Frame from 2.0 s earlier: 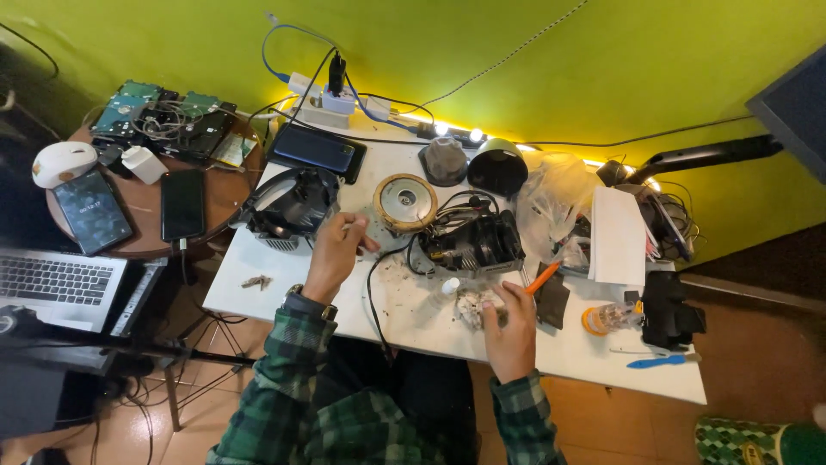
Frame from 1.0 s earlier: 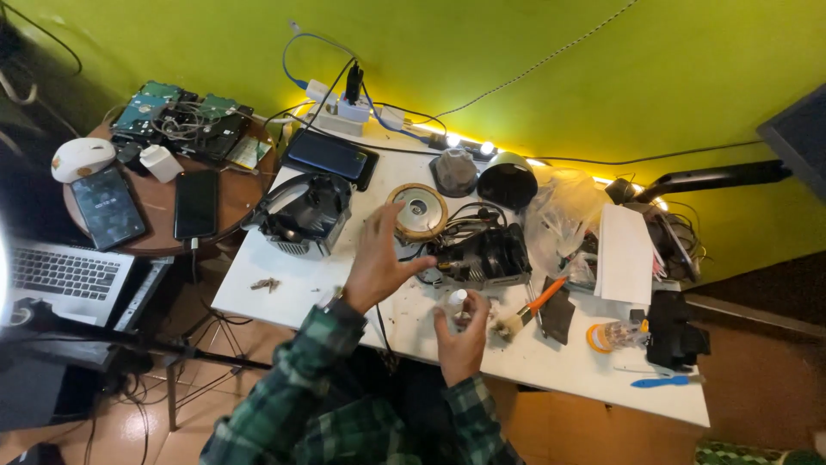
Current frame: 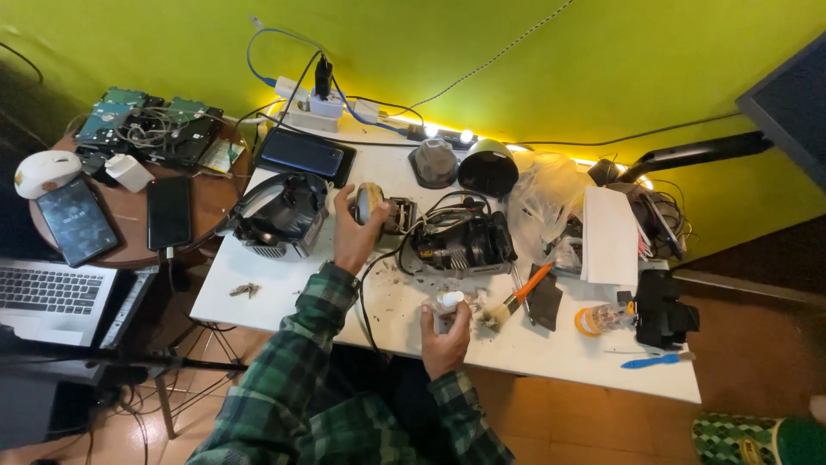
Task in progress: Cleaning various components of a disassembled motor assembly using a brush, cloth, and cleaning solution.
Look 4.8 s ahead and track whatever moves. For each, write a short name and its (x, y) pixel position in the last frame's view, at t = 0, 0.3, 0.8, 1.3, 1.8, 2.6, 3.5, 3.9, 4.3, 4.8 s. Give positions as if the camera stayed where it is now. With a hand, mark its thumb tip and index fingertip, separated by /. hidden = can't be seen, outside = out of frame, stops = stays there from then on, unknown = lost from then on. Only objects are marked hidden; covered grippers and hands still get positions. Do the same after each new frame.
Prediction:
electric motor with round tan fan cover: (382, 211) (379, 215) (370, 216) (375, 230) (357, 231) (357, 231) (382, 232) (387, 236) (397, 214) (414, 197)
left hand: (387, 200)/(350, 185) (389, 212)/(350, 182) (389, 246)/(349, 181) (388, 235)/(359, 188) (330, 221)/(343, 238) (300, 220)/(378, 206) (401, 237)/(359, 201) (399, 237)/(354, 207) (407, 246)/(373, 170) (407, 241)/(363, 183)
right hand: (425, 305)/(454, 299) (422, 311)/(460, 296) (417, 306)/(465, 284) (424, 304)/(463, 286) (429, 303)/(457, 287) (363, 240)/(366, 196) (439, 212)/(430, 197) (419, 254)/(412, 207) (414, 245)/(411, 201) (443, 228)/(435, 174)

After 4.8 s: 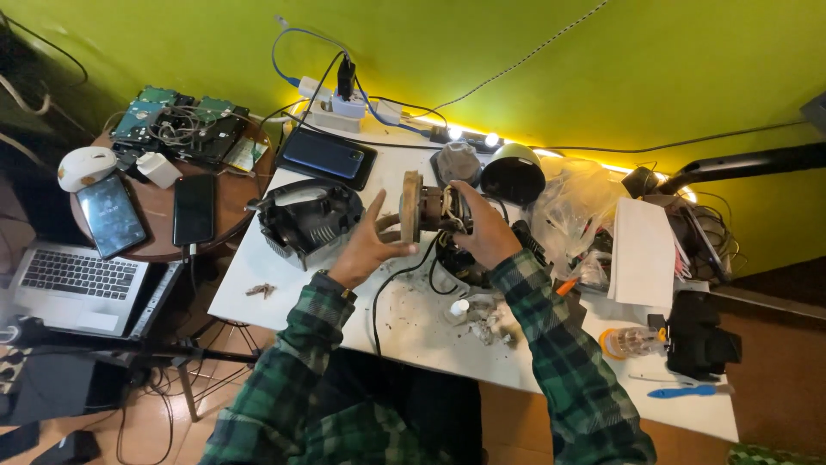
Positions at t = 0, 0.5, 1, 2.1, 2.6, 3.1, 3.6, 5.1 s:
electric motor with round tan fan cover: (429, 208) (416, 234) (413, 238) (411, 239) (416, 239) (414, 240) (408, 242) (418, 242)
crumpled dirty white cloth: (485, 320) (485, 320) (485, 320) (477, 330) (491, 297) (452, 238) hidden (450, 229)
left hand: (420, 252)/(379, 190) (383, 216)/(403, 208) (385, 215)/(401, 216) (399, 218)/(388, 222) (405, 218)/(391, 219) (409, 212)/(396, 211) (419, 216)/(400, 207) (422, 216)/(404, 207)
right hand: (458, 240)/(452, 183) (452, 249)/(430, 200) (465, 250)/(477, 213) (471, 337)/(482, 318) (497, 302)/(499, 286) (450, 233)/(449, 222) (426, 227)/(421, 217) (450, 227)/(448, 224)

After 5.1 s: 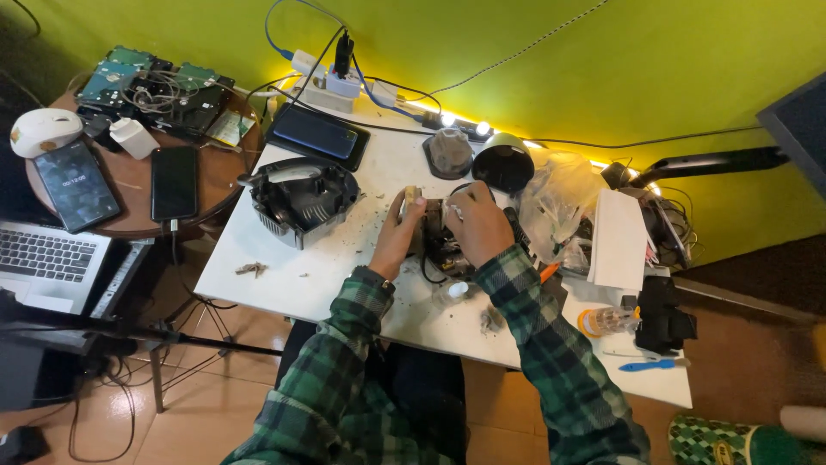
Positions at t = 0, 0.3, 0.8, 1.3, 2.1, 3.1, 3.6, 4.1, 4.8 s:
crumpled dirty white cloth: (454, 211) (451, 230) (453, 223) (490, 200) (472, 220) (478, 207) (481, 229) (461, 235) (479, 236)
right hand: (452, 209)/(450, 207) (451, 226)/(446, 223) (465, 216)/(449, 210) (491, 198)/(487, 190) (463, 219)/(462, 215) (470, 206)/(469, 202) (472, 228)/(468, 224) (458, 234)/(456, 230) (470, 236)/(467, 229)

